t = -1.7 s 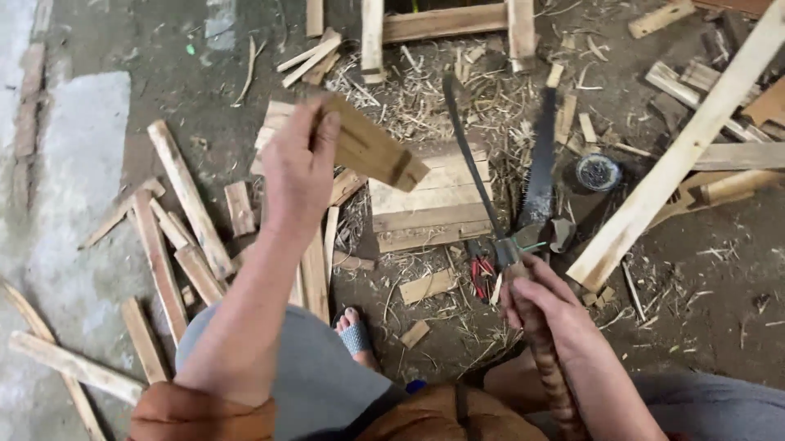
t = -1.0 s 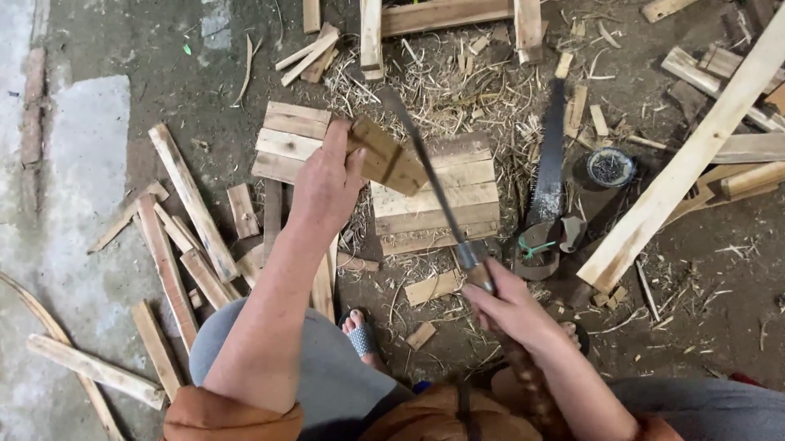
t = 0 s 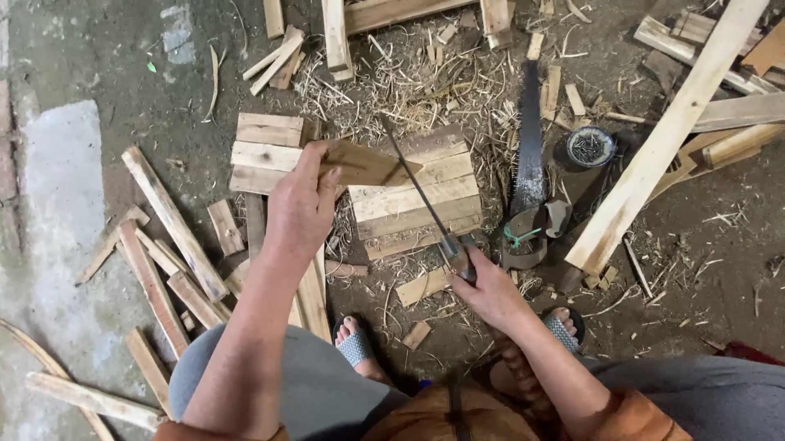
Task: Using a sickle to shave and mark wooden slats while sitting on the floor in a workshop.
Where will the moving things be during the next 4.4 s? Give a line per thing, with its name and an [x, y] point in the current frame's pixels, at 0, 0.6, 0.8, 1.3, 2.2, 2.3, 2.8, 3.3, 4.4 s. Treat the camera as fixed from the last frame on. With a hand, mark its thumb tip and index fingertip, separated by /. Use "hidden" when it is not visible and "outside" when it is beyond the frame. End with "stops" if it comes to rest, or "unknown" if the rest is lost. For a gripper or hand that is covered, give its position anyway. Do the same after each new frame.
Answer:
brown wooden slat: [363, 164] [360, 161] [360, 160] [356, 160] [349, 151] [348, 151] [343, 147] [341, 149] [329, 146]
sickle with wooden handle: [453, 251] [442, 259] [452, 246] [444, 248] [441, 235] [438, 232] [443, 229] [436, 229] [412, 228]
left hand: [337, 166]/[341, 146] [326, 161]/[331, 142] [323, 161]/[328, 144] [315, 156]/[318, 139] [317, 149]/[316, 125] [316, 148]/[317, 124] [305, 144]/[310, 123] [298, 143]/[298, 122] [282, 142]/[279, 120]
right hand: [448, 278]/[458, 259] [441, 284]/[446, 259] [445, 273]/[453, 254] [436, 281]/[446, 253] [445, 284]/[453, 246] [440, 280]/[449, 244] [440, 279]/[452, 245] [434, 277]/[444, 239] [421, 277]/[428, 235]

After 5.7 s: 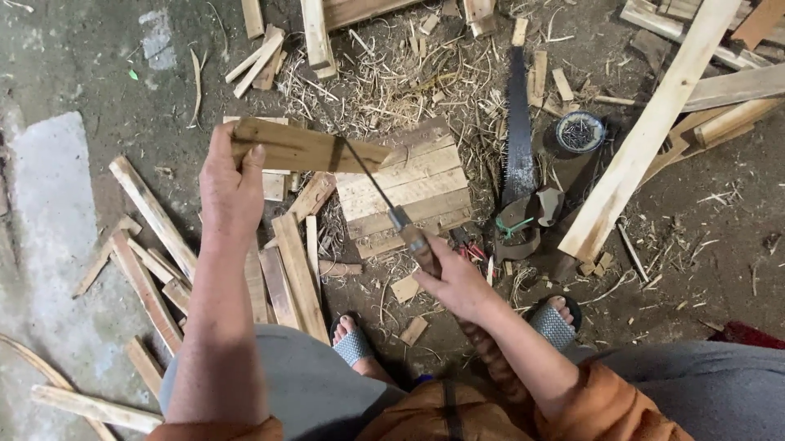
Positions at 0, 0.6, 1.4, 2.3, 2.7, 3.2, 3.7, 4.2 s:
sickle with wooden handle: [404, 224] [421, 222] [420, 222] [397, 230] [402, 230] [416, 230] [433, 226] [427, 226]
left hand: [260, 146]/[256, 128] [255, 147]/[250, 131] [252, 150]/[250, 137] [249, 158]/[245, 143] stops
right hand: [410, 276]/[417, 234] [419, 271]/[429, 232] [421, 272]/[428, 231] [405, 282]/[409, 237] [408, 282]/[413, 235] [421, 278]/[426, 236] [435, 270]/[443, 232] [428, 273]/[437, 232]

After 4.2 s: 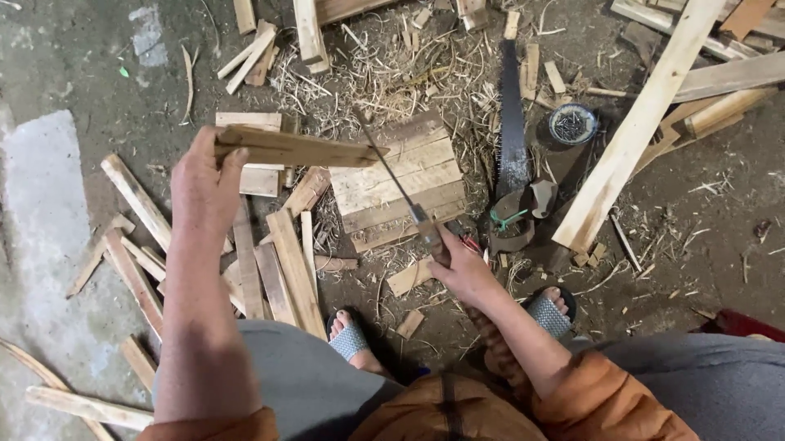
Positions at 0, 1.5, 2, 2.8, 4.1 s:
sickle with wooden handle: [423, 222] [409, 218] [406, 223] [409, 219] [425, 216]
left hand: [248, 153]/[240, 143] [264, 146]/[260, 140] [253, 144]/[236, 129] [244, 148]/[230, 141] [243, 155]/[225, 138]
right hand: [425, 269]/[433, 228] [411, 269]/[417, 226] [408, 271]/[415, 227] [412, 264]/[419, 222] [424, 258]/[434, 221]

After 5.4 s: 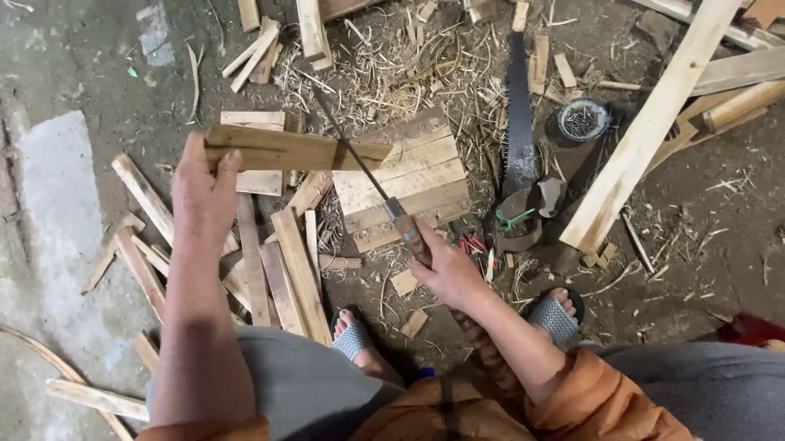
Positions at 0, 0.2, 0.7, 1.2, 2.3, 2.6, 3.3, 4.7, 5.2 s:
sickle with wooden handle: [397, 214] [387, 218] [385, 215] [413, 209] [422, 211] [399, 217] [424, 209] [421, 210] [404, 204]
left hand: [234, 150]/[228, 145] [235, 152]/[230, 145] [250, 152]/[235, 148] [250, 151]/[239, 148] [242, 151]/[232, 153] [241, 151]/[234, 150] [249, 152]/[236, 151] [252, 142]/[243, 134] [252, 143]/[242, 135]
right hand: [405, 265]/[411, 218] [403, 267]/[407, 218] [400, 272]/[405, 221] [418, 261]/[426, 213] [420, 260]/[430, 217] [410, 262]/[415, 216] [424, 259]/[433, 218] [417, 259]/[429, 215] [408, 262]/[417, 212]

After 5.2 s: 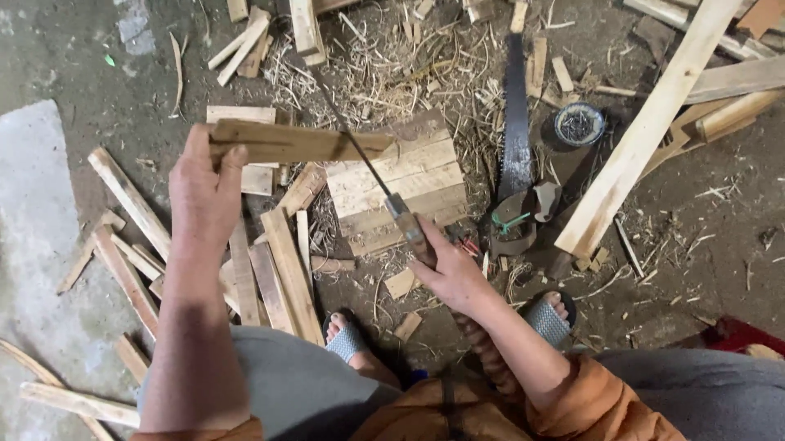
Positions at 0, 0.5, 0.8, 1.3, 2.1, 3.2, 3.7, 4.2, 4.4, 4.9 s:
sickle with wooden handle: [400, 211] [391, 212] [411, 208] [413, 216] [427, 208] [390, 217] [405, 212] [427, 211] [423, 211] [430, 213]
right hand: [404, 269]/[413, 218] [401, 266]/[407, 216] [411, 263]/[421, 216] [410, 265]/[421, 220] [424, 256]/[436, 218] [406, 272]/[412, 222] [410, 269]/[420, 220] [424, 261]/[433, 217] stops

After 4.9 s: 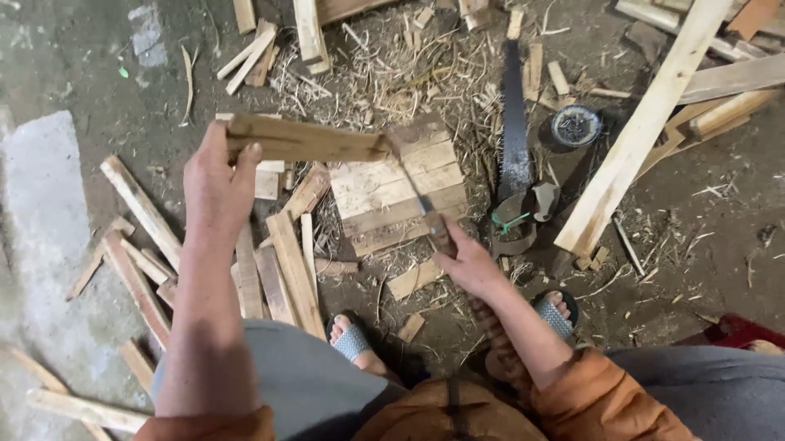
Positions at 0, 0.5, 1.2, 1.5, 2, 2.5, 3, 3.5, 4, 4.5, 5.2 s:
brown wooden slat: [304, 141] [305, 139] [307, 135] [306, 138] [210, 128] [325, 187] [369, 235] [409, 216] [369, 212] [197, 143] [239, 107]
sickle with wooden handle: [430, 212] [422, 212] [425, 207] [406, 214] [465, 195] [456, 238] [456, 238] [456, 238] [442, 223] [438, 211] [429, 206]
left hand: [256, 143]/[248, 131] [251, 145]/[239, 132] [250, 145]/[240, 134] [248, 141]/[241, 128] [136, 120]/[129, 116] [187, 128]/[199, 106] [266, 148]/[258, 117] [382, 243]/[414, 206] [361, 194]/[373, 161] [184, 151]/[170, 91] [181, 121]/[198, 100]
right hand: [425, 258]/[435, 216] [421, 263]/[430, 219] [422, 261]/[431, 215] [413, 266]/[421, 218] [466, 254]/[482, 207] [474, 257]/[477, 227] [441, 309]/[432, 303] [451, 274]/[443, 248] [464, 249]/[449, 233] [454, 267]/[463, 243] [459, 311]/[464, 260]

